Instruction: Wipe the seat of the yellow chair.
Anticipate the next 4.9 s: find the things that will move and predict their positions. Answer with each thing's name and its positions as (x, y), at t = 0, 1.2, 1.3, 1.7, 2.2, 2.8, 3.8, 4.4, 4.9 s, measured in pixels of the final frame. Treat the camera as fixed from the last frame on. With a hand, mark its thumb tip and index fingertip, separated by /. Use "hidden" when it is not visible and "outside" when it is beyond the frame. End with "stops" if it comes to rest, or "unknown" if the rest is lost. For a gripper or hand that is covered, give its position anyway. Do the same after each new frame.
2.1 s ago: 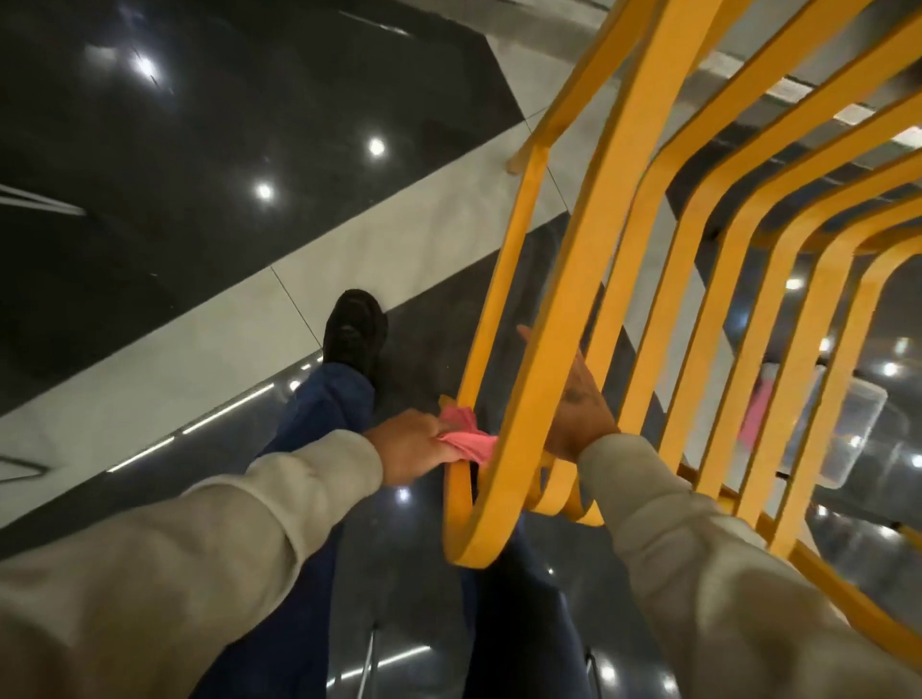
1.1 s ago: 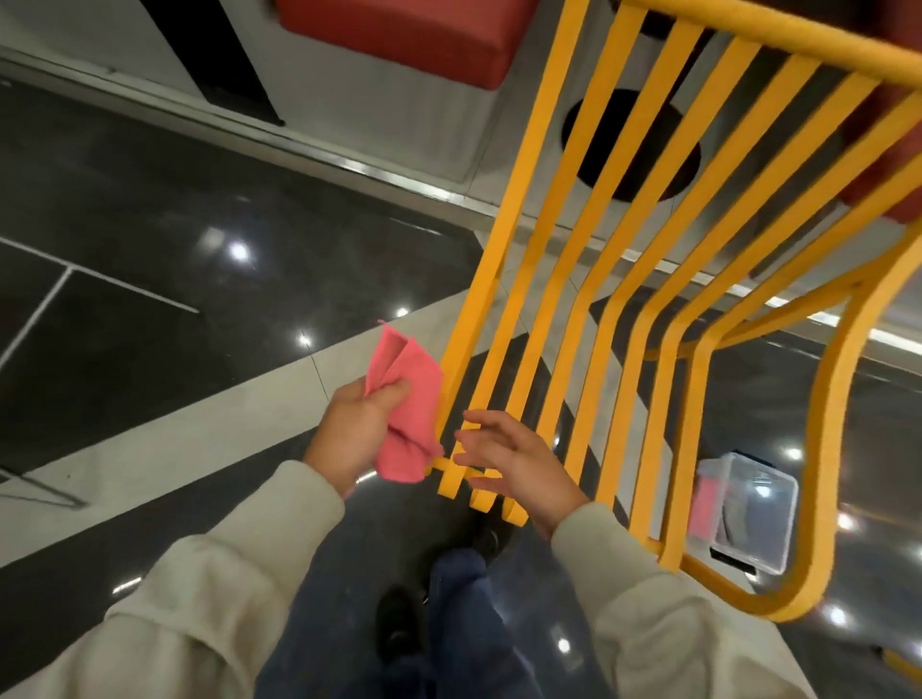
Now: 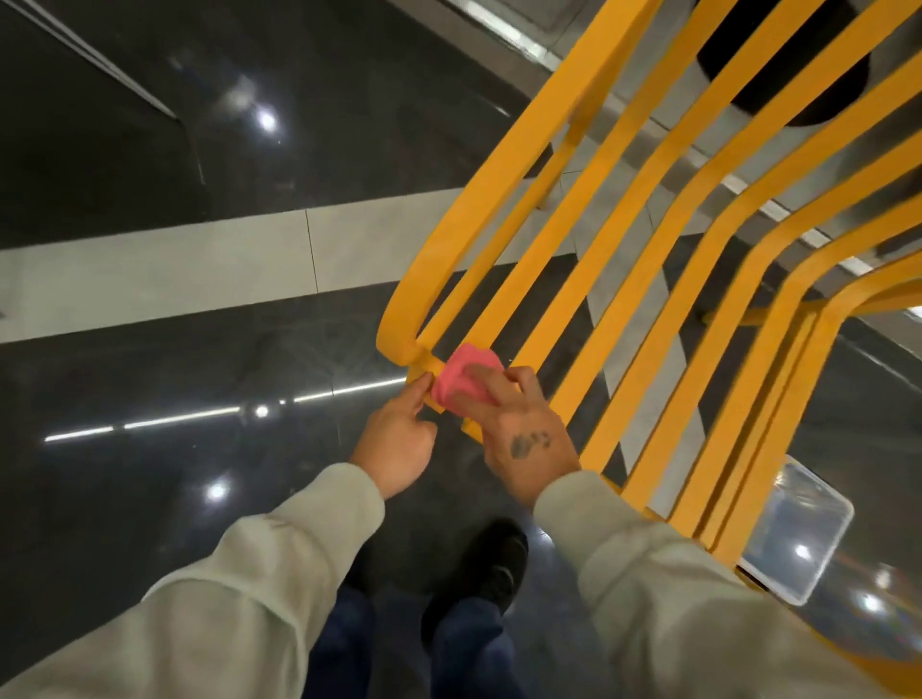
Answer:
pink cleaning cloth: (468, 376) (769, 665) (743, 634) (648, 589) (611, 563) (601, 586) (580, 527) (541, 508) (541, 504)
left hand: (433, 426)/(441, 367) (598, 527)/(629, 482) (593, 528)/(627, 480) (590, 529)/(636, 480) (581, 519)/(631, 473) (574, 523)/(624, 481) (576, 516)/(635, 479) (514, 464)/(568, 417) (509, 468)/(571, 416)
right hand: (499, 432)/(449, 400) (789, 666)/(804, 648) (754, 630)/(764, 617) (658, 592)/(669, 563) (619, 560)/(632, 530) (605, 591)/(613, 560) (590, 526)/(608, 504) (561, 502)/(565, 482) (562, 496)/(565, 482)

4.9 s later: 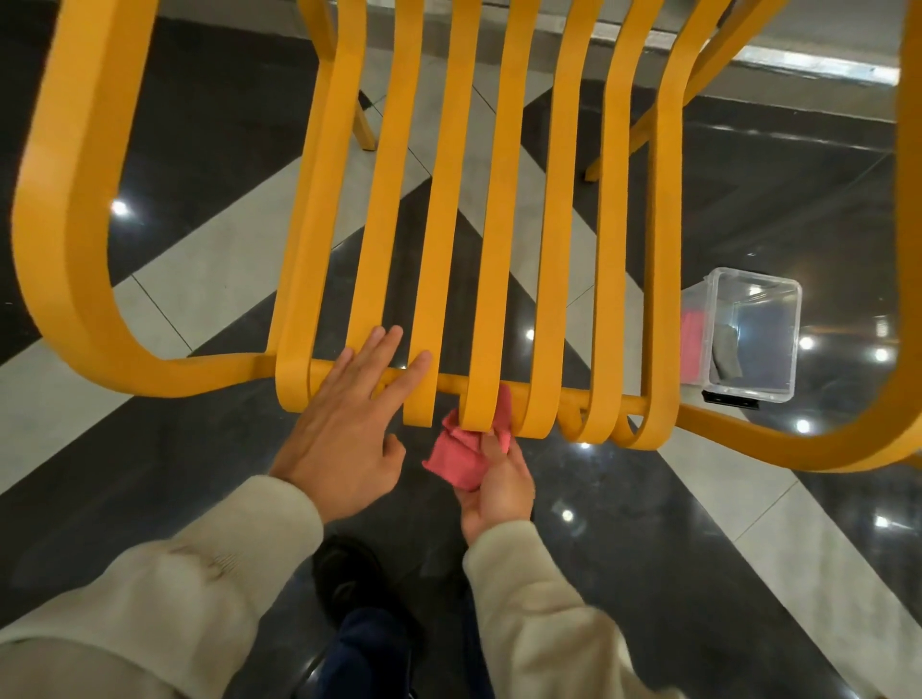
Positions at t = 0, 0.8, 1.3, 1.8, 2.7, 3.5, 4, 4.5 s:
pink cleaning cloth: (467, 448) (422, 451) (411, 447) (419, 412) (402, 420) (352, 418) (319, 420) (323, 418)
left hand: (396, 435)/(427, 348) (351, 442)/(351, 353) (349, 448)/(349, 350) (349, 449)/(348, 351) (340, 444)/(344, 345) (294, 437)/(291, 336) (294, 438)/(289, 328) (295, 435)/(291, 327)
right hand: (483, 429)/(483, 413) (425, 435)/(428, 410) (413, 435)/(425, 387) (418, 457)/(433, 381) (417, 424)/(405, 409) (302, 461)/(372, 383) (311, 367)/(314, 395) (320, 366)/(316, 397)

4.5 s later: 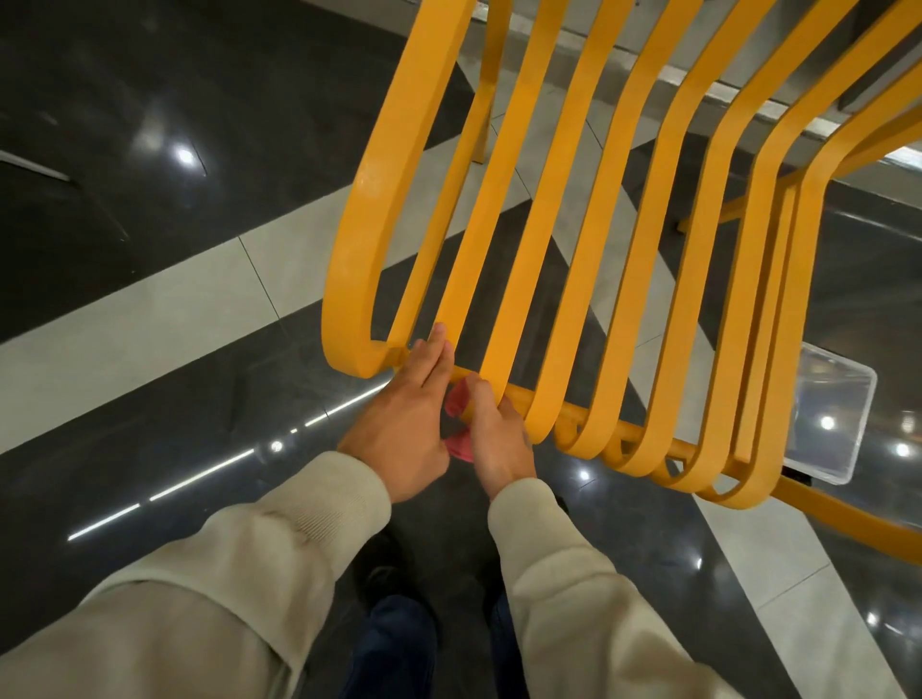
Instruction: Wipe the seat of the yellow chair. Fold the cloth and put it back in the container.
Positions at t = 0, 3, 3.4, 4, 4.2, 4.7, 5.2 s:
pink cleaning cloth: (460, 419) hidden hidden (457, 267) (509, 278) hidden hidden
left hand: (436, 430)/(453, 332) (425, 452)/(427, 411) (432, 459)/(431, 419) (355, 402)/(352, 380) (294, 346)/(291, 317) unknown

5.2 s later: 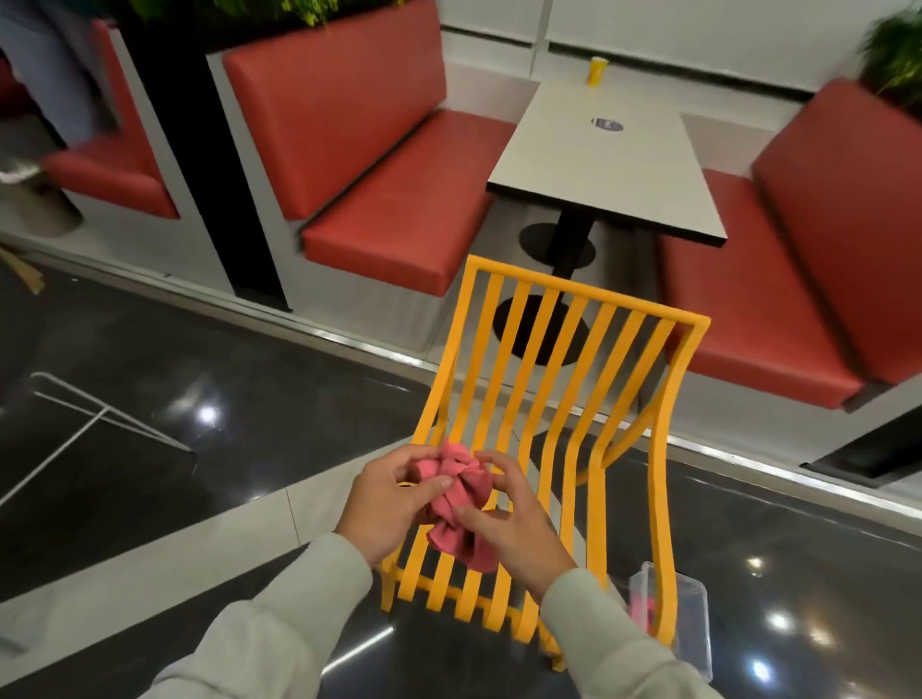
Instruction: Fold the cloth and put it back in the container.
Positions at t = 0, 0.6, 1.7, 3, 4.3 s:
pink cleaning cloth: (460, 503) (476, 479) (483, 423) (442, 408) (444, 380)
left hand: (450, 484)/(453, 453) (461, 456)/(467, 430) (426, 379)/(433, 369) (386, 378)/(395, 357) (382, 338)/(379, 335)
right hand: (446, 501)/(470, 452) (507, 444)/(493, 432) (570, 394)/(546, 404) (509, 396)/(506, 376) (512, 353)/(507, 355)

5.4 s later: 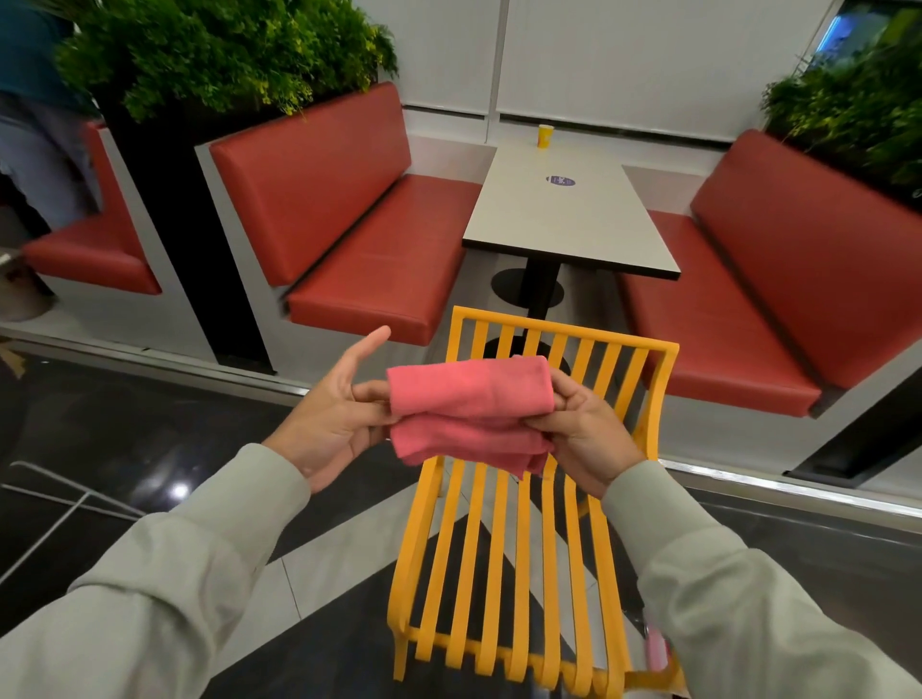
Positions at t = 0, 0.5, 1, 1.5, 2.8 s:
pink cleaning cloth: (470, 412) (469, 447) (583, 503) (801, 586) (696, 639)
left hand: (402, 415)/(394, 335) (396, 421)/(416, 421) (532, 454)/(545, 451) (772, 536)/(762, 510) (673, 628)/(678, 619)
right hand: (520, 422)/(511, 368) (543, 443)/(534, 448) (635, 491)/(631, 495) (806, 572)/(780, 566) (721, 647)/(715, 637)

